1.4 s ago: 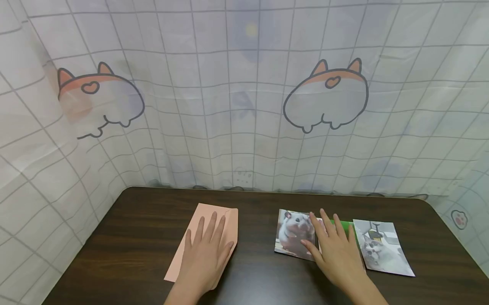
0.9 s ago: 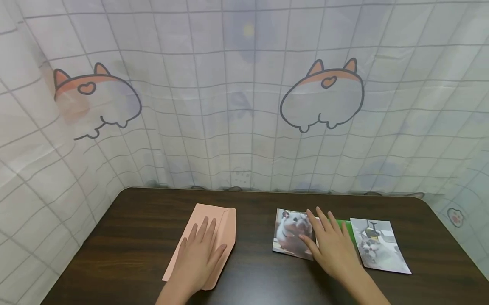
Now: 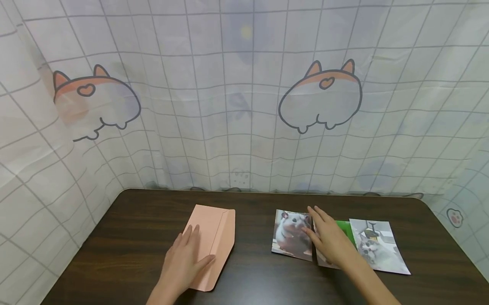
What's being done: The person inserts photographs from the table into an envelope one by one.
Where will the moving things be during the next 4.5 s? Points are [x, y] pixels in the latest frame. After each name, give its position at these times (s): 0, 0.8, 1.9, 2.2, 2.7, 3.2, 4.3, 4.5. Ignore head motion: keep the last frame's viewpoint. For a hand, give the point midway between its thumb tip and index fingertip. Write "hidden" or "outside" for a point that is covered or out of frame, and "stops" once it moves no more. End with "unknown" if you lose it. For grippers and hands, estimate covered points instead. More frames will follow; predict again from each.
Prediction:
pink envelope: [208, 242] [206, 245] [208, 247] [211, 251] [213, 251] [218, 252] [225, 251] [225, 251]
left hand: [207, 236] [201, 239] [198, 246] [200, 247] [200, 247] [205, 247] [210, 248] [209, 248]

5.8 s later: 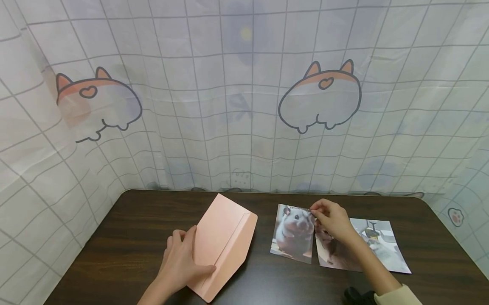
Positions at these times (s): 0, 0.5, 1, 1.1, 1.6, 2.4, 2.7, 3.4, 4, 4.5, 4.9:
pink envelope: [222, 244] [219, 240] [222, 236] [223, 235] [225, 232] [231, 227] [234, 225] [243, 223] [249, 223] [252, 224] [254, 225]
hamster photograph: [293, 232] [293, 231] [292, 231] [293, 232] [292, 232] [291, 233] [290, 233] [286, 237] stops
left hand: [208, 242] [206, 237] [208, 234] [208, 234] [209, 231] [216, 226] [219, 224] [227, 223] [233, 224] [237, 226] [240, 227]

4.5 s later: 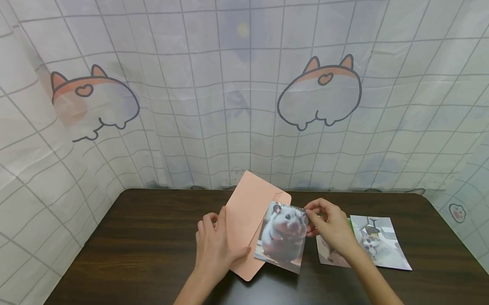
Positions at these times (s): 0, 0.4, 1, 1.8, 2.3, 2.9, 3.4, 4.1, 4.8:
pink envelope: [251, 222] [253, 223] [257, 226] [259, 227] [263, 229] [266, 224] [266, 223] [263, 221] [259, 216]
hamster photograph: [282, 236] [282, 236] [286, 237] [290, 234] [293, 235] [297, 231] [298, 230] [294, 229] [291, 227]
left hand: [236, 224] [240, 225] [243, 227] [245, 228] [249, 230] [250, 237] [247, 240] [244, 240] [242, 236]
right hand: [302, 208] [301, 208] [304, 207] [308, 203] [304, 206] [309, 202] [312, 201] [309, 200] [308, 206]

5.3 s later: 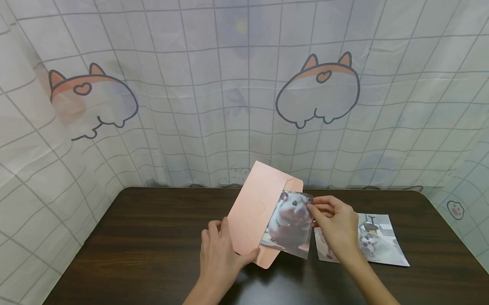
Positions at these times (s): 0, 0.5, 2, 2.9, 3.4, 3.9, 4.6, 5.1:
pink envelope: [260, 212] [262, 212] [267, 217] [272, 218] stops
right hand: [305, 202] [304, 201] [296, 215] [293, 215] [291, 214] [289, 216] [290, 215] [294, 214]

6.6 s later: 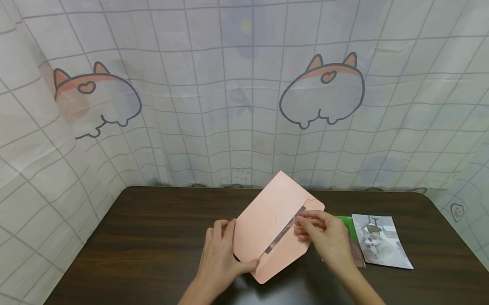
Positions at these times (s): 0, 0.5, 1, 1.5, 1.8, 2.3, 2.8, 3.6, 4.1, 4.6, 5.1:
pink envelope: [276, 226] [271, 227] [267, 221] stops
hamster photograph: [285, 230] [281, 230] [276, 222] stops
right hand: [295, 213] [303, 209] [313, 207] [317, 205] [321, 204] [330, 203] [337, 204] [344, 205] [345, 207] stops

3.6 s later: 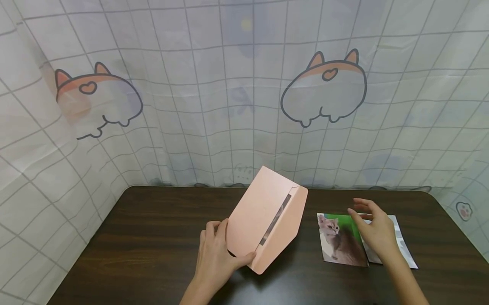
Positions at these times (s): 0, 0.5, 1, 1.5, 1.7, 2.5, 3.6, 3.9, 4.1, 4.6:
cat photograph with green background: [341, 240] [341, 240] [341, 240] [341, 240] [341, 240] [339, 241] [335, 242] [334, 244] [333, 244] [330, 246]
right hand: [347, 204] [347, 206] [346, 208] [346, 209] [346, 210] [347, 215] stops

